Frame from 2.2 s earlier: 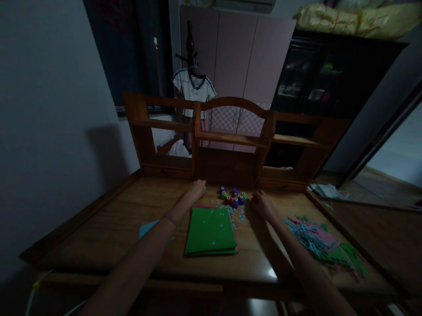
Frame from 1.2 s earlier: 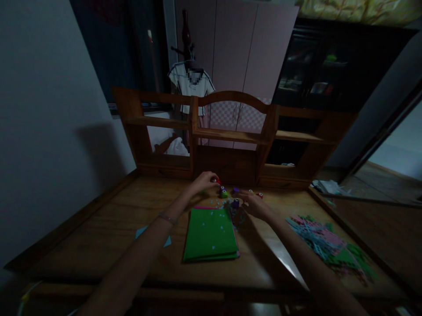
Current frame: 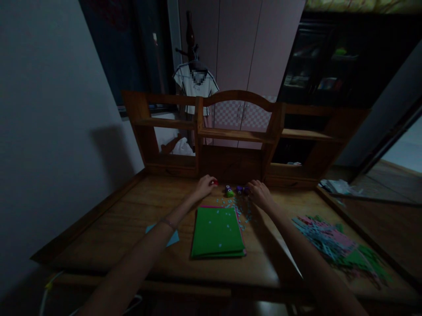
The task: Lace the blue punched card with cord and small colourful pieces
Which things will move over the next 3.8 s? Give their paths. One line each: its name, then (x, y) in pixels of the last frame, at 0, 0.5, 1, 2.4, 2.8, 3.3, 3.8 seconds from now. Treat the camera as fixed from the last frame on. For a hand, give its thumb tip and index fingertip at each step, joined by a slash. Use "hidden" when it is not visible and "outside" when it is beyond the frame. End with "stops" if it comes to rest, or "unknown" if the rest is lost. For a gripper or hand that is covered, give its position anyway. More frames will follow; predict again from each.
stack of green and magenta paper: (218, 232) (218, 232) (218, 229) (231, 203) (226, 218) (223, 228) (226, 232)
small red googly-eyed toy: (214, 183) (214, 188) (213, 194) stops
small purple googly-eyed toy: (249, 189) (251, 195) (254, 203) stops
left hand: (218, 186)/(219, 183) (219, 193)/(220, 195) (194, 292)/(205, 277) (207, 214)/(195, 184) (201, 230)/(202, 213) (202, 239)/(201, 223) (207, 244)/(205, 224)
right hand: (250, 190)/(247, 188) (254, 204)/(248, 202) (230, 257)/(227, 258) (257, 205)/(256, 204) (246, 218)/(243, 216) (238, 235)/(237, 225) (230, 250)/(228, 235)

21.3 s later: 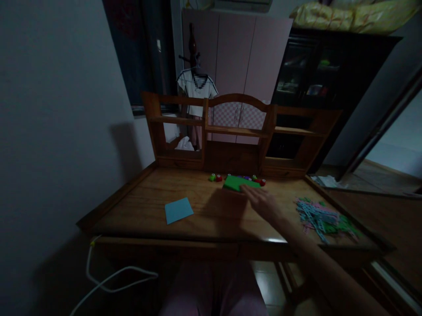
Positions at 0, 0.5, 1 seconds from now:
stack of green and magenta paper: (241, 185) (229, 200) (228, 200)
right hand: (253, 199)/(243, 190) (240, 211)/(229, 207) (237, 216)/(231, 206)

